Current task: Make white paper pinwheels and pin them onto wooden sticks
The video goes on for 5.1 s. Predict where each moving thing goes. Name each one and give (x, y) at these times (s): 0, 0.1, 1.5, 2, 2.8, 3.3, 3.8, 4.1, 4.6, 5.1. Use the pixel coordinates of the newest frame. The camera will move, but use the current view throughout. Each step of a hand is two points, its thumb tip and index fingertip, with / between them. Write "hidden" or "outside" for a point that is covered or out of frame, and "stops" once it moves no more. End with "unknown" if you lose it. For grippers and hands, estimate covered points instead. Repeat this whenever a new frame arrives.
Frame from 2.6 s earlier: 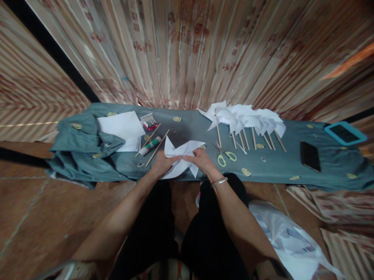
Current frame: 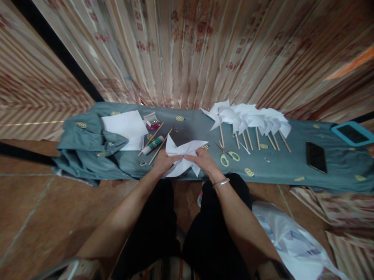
white paper pinwheel: (184, 156) (184, 156) (183, 156) (183, 157) (185, 157) (185, 157) (190, 158) (196, 159) (202, 159) (204, 156)
wooden stick: (161, 146) (161, 146) (161, 146) (161, 146) (161, 146) (164, 147) (178, 147) (187, 152) (195, 156) (198, 158)
left hand: (185, 157)/(182, 153) (185, 157)/(182, 153) (184, 156)/(179, 152) (184, 156)/(181, 152) (160, 152)/(164, 145) (161, 152)/(165, 150) (174, 159)/(175, 157) (180, 164)/(182, 161) (187, 170)/(185, 177) (187, 171)/(185, 179)
right hand: (182, 157)/(183, 155) (183, 157)/(183, 155) (182, 158)/(183, 156) (181, 158)/(182, 156) (184, 157)/(185, 156) (185, 158)/(184, 156) (194, 158)/(192, 157) (205, 158)/(201, 156) (212, 159)/(211, 155) (212, 158)/(212, 154)

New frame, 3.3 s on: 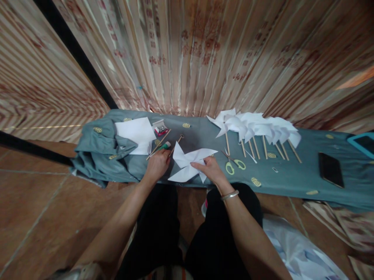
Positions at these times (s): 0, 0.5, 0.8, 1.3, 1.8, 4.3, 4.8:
white paper pinwheel: (191, 163) (196, 164) (201, 166) (208, 166) (210, 163) (194, 163) (193, 163)
wooden stick: (171, 152) (184, 153) (193, 159) (201, 163) (203, 165) (188, 189) (188, 189)
left hand: (168, 157)/(171, 155) (180, 164)/(181, 163) (186, 170)/(188, 167) (193, 176)/(190, 182) (192, 177)/(190, 185) (192, 187)/(191, 187) (194, 188)/(193, 187)
right hand: (191, 164)/(190, 161) (199, 165)/(197, 163) (211, 166)/(207, 163) (217, 167)/(216, 162) (218, 165)/(217, 161) (195, 164)/(193, 159) (196, 164)/(192, 160)

